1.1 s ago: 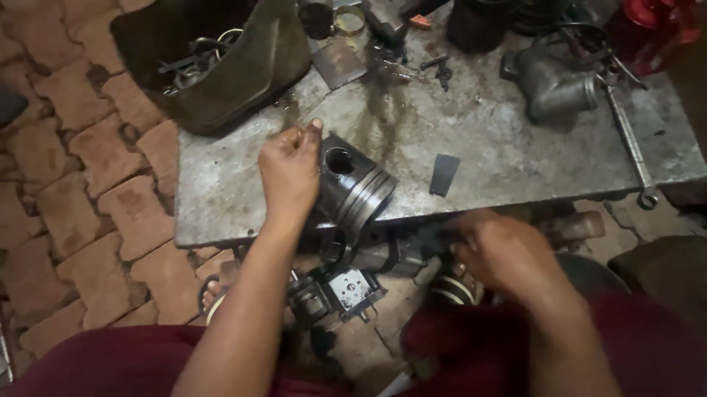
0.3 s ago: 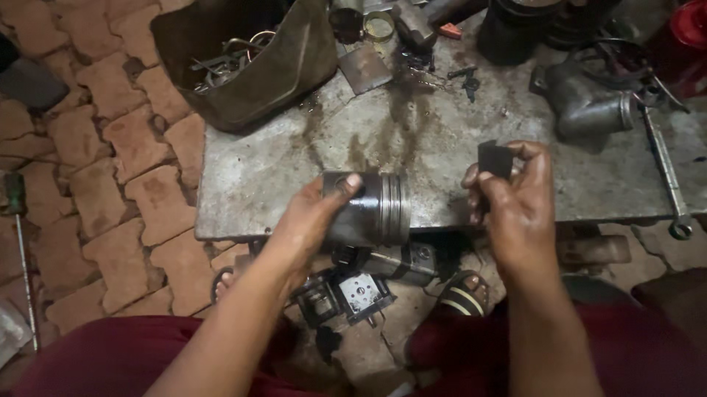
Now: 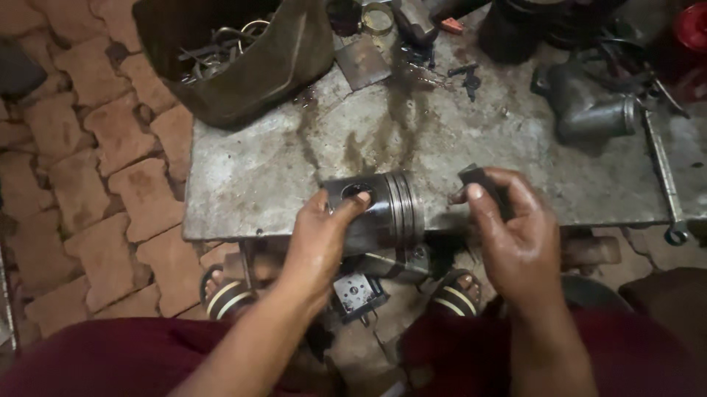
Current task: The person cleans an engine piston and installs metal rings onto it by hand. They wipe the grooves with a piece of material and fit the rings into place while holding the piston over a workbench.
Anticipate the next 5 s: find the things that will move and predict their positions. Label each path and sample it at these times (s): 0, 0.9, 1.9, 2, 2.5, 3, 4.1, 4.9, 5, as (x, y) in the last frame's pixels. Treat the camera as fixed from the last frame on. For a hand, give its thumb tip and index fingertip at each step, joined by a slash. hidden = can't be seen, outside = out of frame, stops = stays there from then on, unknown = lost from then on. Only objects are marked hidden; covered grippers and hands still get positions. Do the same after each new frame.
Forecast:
metal engine piston: (371, 212) (370, 200) (371, 198) (371, 198) (370, 198) (373, 193) stops
small dark piece of sandpaper: (486, 189) (436, 211) (435, 207) (432, 207) (428, 221) (430, 212) (433, 207) (438, 216) (437, 214)
left hand: (365, 198)/(352, 192) (371, 193)/(358, 195) (372, 192)/(359, 198) (371, 192)/(359, 195) (372, 195)/(359, 199) (377, 193)/(370, 192) (384, 209)/(381, 204) (380, 201)/(363, 213) (379, 197)/(368, 202)
right hand: (471, 190)/(469, 178) (423, 205)/(428, 196) (421, 207)/(433, 191) (420, 207)/(429, 196) (417, 205)/(421, 198) (417, 202)/(419, 190) (420, 195)/(421, 184) (423, 213)/(429, 201) (419, 209)/(430, 196)

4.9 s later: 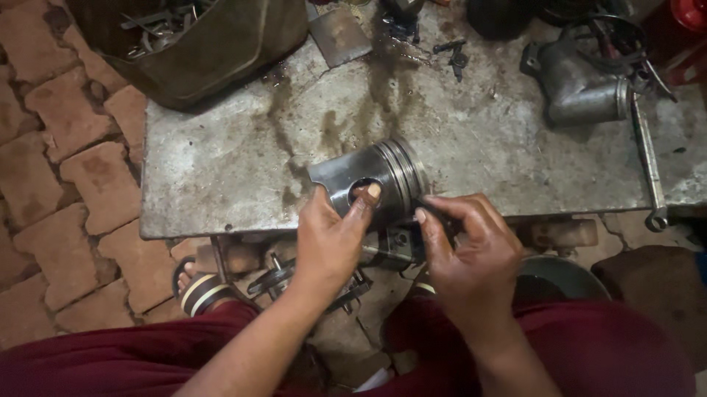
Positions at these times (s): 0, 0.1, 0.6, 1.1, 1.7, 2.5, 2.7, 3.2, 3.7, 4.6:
metal engine piston: (368, 187) (368, 187) (368, 188) (371, 193) (372, 176) (370, 182) (372, 183) (369, 184) (368, 181) (370, 167)
small dark piece of sandpaper: (439, 216) (439, 214) (431, 226) (425, 230) (435, 202) (425, 188) (430, 205) (424, 187) (416, 168) (427, 171)
left hand: (372, 195)/(353, 207) (372, 192)/(358, 197) (374, 190)/(347, 214) (376, 196)/(366, 211) (387, 200)/(380, 196) (392, 209)/(384, 197) (390, 208)/(384, 198) (392, 215)/(383, 207) (393, 213)/(381, 205) (393, 209)/(382, 193)
right hand: (423, 214)/(431, 202) (418, 209)/(432, 195) (414, 213)/(422, 205) (414, 205)/(418, 200) (422, 195)/(431, 184) (411, 182)/(416, 172) (410, 187)/(417, 180) (408, 177)/(413, 167) (405, 167)/(408, 152) (409, 158)/(415, 147)

